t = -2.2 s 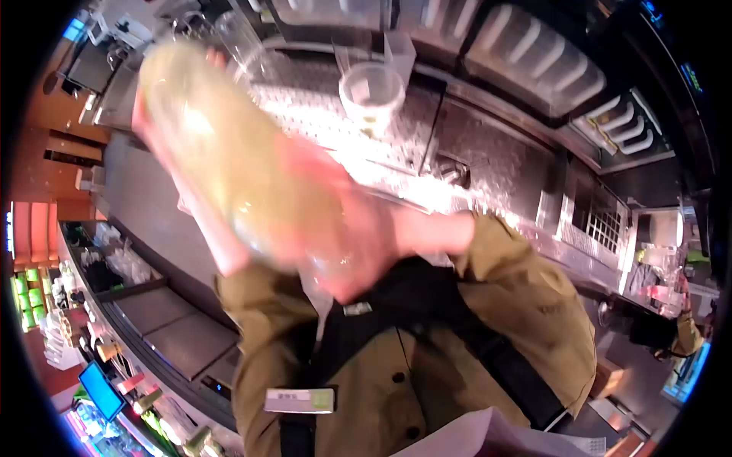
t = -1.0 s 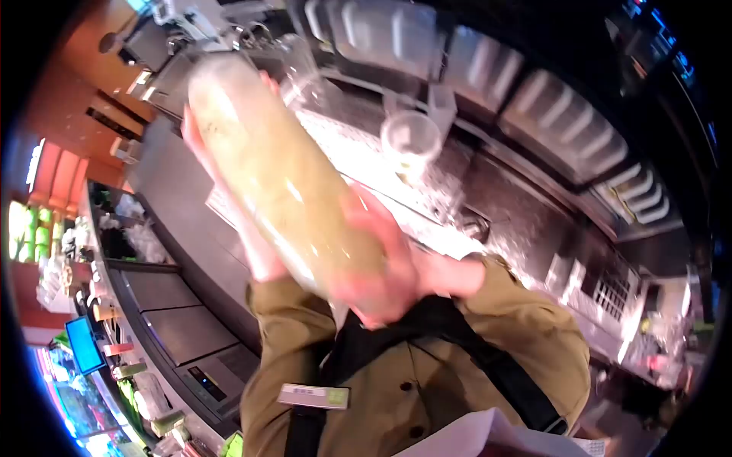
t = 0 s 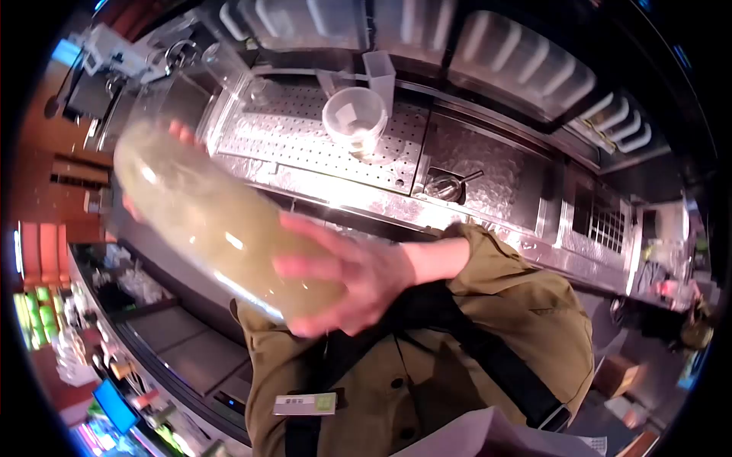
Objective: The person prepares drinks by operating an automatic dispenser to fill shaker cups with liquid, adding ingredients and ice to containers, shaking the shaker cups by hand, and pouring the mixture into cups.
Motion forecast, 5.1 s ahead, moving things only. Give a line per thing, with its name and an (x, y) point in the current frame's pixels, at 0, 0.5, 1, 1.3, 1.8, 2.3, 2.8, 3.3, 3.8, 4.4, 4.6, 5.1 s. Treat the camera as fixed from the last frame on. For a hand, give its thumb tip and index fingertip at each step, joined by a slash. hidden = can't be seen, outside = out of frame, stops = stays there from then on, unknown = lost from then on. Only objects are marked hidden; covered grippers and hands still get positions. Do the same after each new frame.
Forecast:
clear shaker cup: (200, 211) (210, 205) (233, 204) (242, 194) (251, 197) (281, 141) (261, 125) (265, 137) (228, 147) (221, 143) (225, 138) (218, 142)
clear domed shaker lid: (303, 280) (316, 270) (332, 271) (327, 251) (335, 265) (305, 117) (263, 105) (264, 117) (214, 129) (221, 105) (233, 94) (287, 95)
small clear shaker cap: hidden hidden hidden hidden (375, 290) (313, 106) (269, 91) (382, 169) hidden hidden hidden hidden
clear plastic serving cup: (355, 120) (355, 120) (355, 120) (355, 120) (355, 120) (355, 120) (355, 120) (355, 120) (308, 119) (205, 96) stops
left hand: (141, 169)/(170, 116) (148, 161)/(171, 127) (161, 173)/(195, 120) (192, 168)/(208, 130) (199, 155)/(216, 122) (276, 135)/(295, 127) (294, 140)/(248, 114) (275, 153)/(246, 114) (233, 162)/(213, 130) (229, 147)/(219, 107) (233, 146)/(218, 99) (234, 148)/(232, 93)
right hand: (325, 325)/(288, 283) (326, 280)/(299, 243) (321, 262)/(300, 211) (327, 285)/(308, 262) (346, 289)/(318, 265) (285, 120)/(275, 105) (234, 112)/(259, 87) (362, 172)/(375, 150) (337, 119)/(356, 106) (215, 93)/(225, 86) (233, 68)/(241, 71) (299, 69)/(299, 77)

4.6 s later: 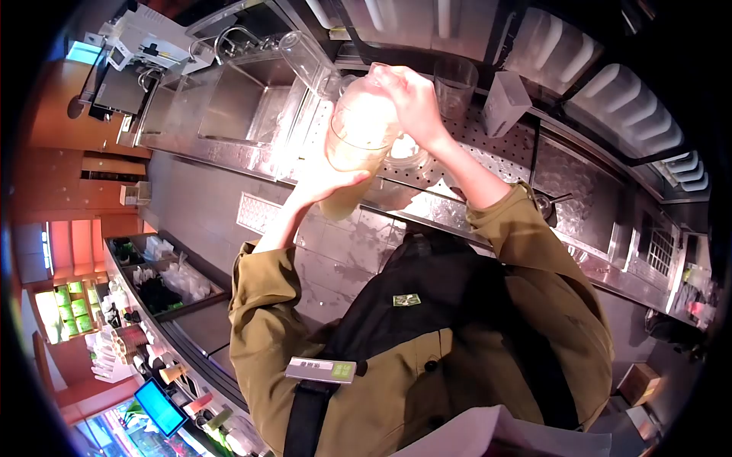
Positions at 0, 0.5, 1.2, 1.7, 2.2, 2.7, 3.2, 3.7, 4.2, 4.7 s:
clear shaker cup: (352, 162) (334, 163) (322, 158) (321, 157) (320, 157) (321, 155) (318, 156) (316, 156) (321, 166) (409, 253)
clear domed shaker lid: (368, 107) (411, 108) (408, 103) (408, 104) (410, 103) (411, 103) (414, 102) (419, 99) (518, 160) (501, 159)
left hand: (370, 176)/(332, 106) (358, 172)/(348, 100) (343, 166)/(352, 98) (344, 166)/(354, 97) (345, 167)/(356, 96) (346, 165)/(358, 95) (347, 164)/(361, 92) (347, 162)/(357, 90) (331, 192)/(271, 135) (443, 269)/(371, 254)
right hand: (374, 75)/(372, 77) (433, 81)/(422, 87) (430, 82)/(419, 87) (430, 83)/(420, 86) (432, 82)/(419, 86) (431, 81)/(420, 87) (438, 79)/(426, 83) (444, 77)/(430, 78) (523, 155)/(535, 154) (538, 199)/(547, 190)

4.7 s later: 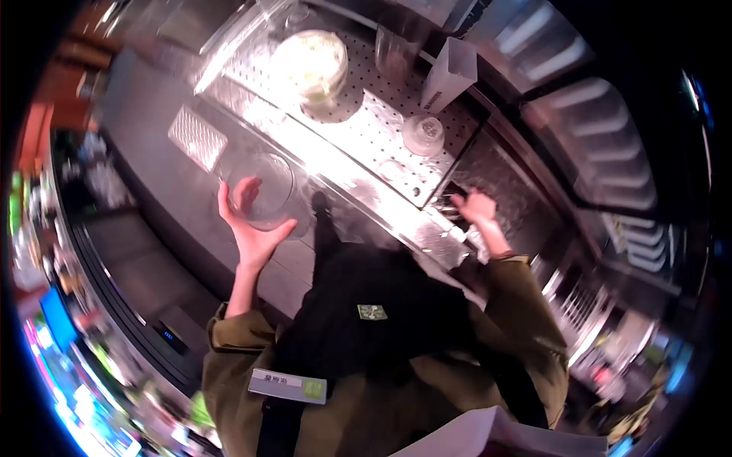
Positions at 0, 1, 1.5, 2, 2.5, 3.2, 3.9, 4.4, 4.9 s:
clear shaker cup: (263, 192) (413, 248) (492, 250) (469, 293) (547, 366) (592, 398) (619, 371) (622, 370) (625, 369)
metal ice scoop: (452, 203) (484, 187) (584, 301) (576, 282) hidden hidden hidden hidden hidden
left hand: (297, 223)/(223, 181) (415, 266)/(407, 226) (490, 266)/(517, 217) (461, 317)/(474, 266) (527, 383)/(566, 345) (583, 407)/(604, 384) (613, 382)/(626, 358) (616, 381)/(627, 358) (619, 378)/(632, 357)
right hand: (457, 197)/(472, 192) (493, 183)/(490, 182) (577, 237)/(579, 237) (557, 278)/(549, 259) (583, 335)/(583, 324) (655, 368)/(655, 368) (614, 353)/(614, 351) (624, 347)/(623, 348) (627, 360)/(629, 357)

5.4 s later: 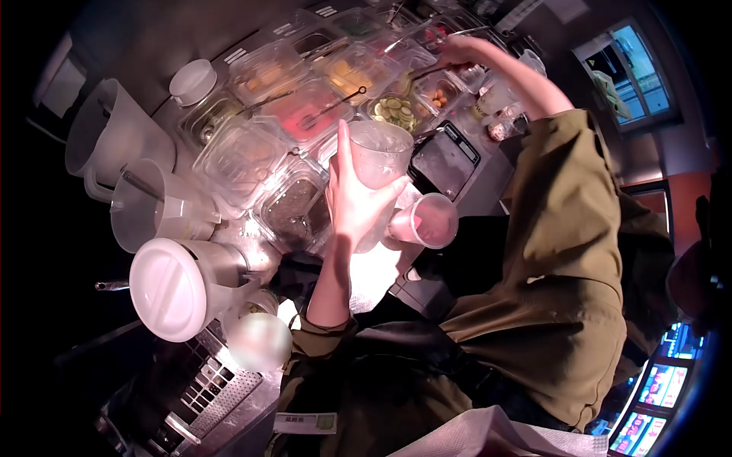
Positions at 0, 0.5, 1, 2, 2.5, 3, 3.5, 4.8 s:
clear shaker cup: (373, 171) (362, 178) (359, 155) (291, 453) (234, 438) (230, 443) outside outside
dark tongs: (426, 72) (420, 108) (407, 95) hidden hidden hidden hidden hidden
bunch of lime slices: hidden (397, 111) (361, 126) (291, 439) (234, 439) (229, 446) hidden hidden
frosted plastic muddler: (216, 359) (216, 359) (216, 359) (216, 359) (215, 426) outside outside outside
left hand: (404, 182)/(335, 122) (389, 190)/(321, 132) (392, 171)/(308, 118) (315, 456)/(242, 447) (258, 447)/(206, 431) outside/(204, 427) outside/(221, 451) outside/(209, 452)
right hand: (433, 68)/(446, 69) (431, 106)/(439, 104) (447, 78)/(455, 78) (263, 404)/(265, 370) (234, 420)/(221, 425) outside outside outside

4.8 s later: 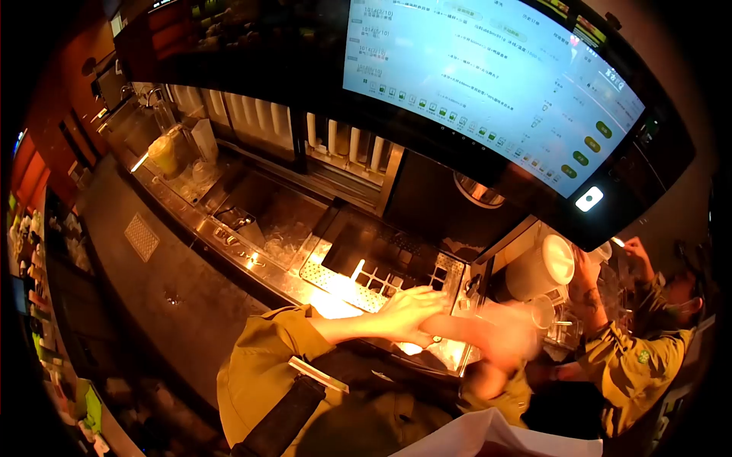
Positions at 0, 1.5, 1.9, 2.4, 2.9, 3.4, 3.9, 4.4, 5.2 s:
clear shaker cup: (412, 329) (415, 321) (416, 318) (413, 321) (420, 316) stops
frosted plastic muddler: (480, 331) (468, 310) (467, 312) (464, 314) (476, 309) (479, 317) (479, 298) (483, 323) (502, 332)
right hand: (503, 342)/(513, 321) (458, 309)/(467, 290) (453, 304)/(465, 289) (451, 309)/(462, 297) (446, 307)/(456, 292) (445, 319)/(451, 299) (470, 326)/(472, 293) (435, 324)/(440, 306) (465, 340)/(489, 321)

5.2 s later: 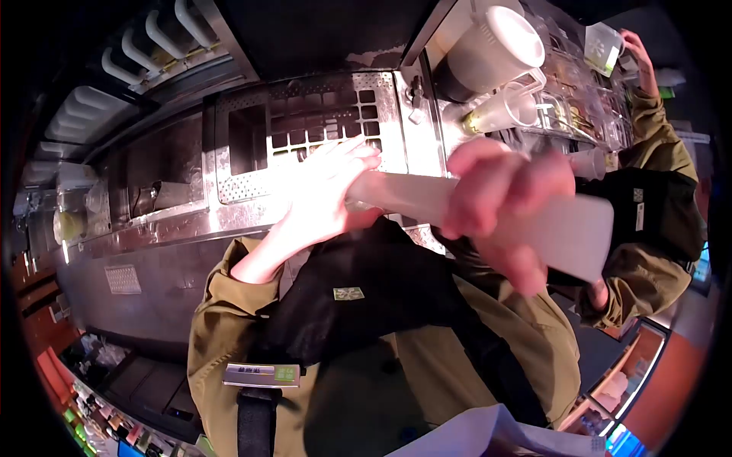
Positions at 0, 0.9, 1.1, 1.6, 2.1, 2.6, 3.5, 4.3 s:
clear shaker cup: (355, 192) (339, 186) (343, 176) (329, 68) (319, 53) (328, 45) (336, 37) (333, 38)
frosted plastic muddler: (480, 211) (508, 139) (444, 104) (441, 129) stops
left hand: (370, 206)/(383, 162) (358, 252)/(313, 175) (369, 208)/(318, 163) (352, 39)/outside (374, 13)/outside (377, 6)/outside (370, 11)/outside (366, 12)/outside
right hand: (418, 230)/(448, 186) (520, 138)/(538, 116) (441, 118)/(454, 95) (453, 136)/(439, 118) unknown

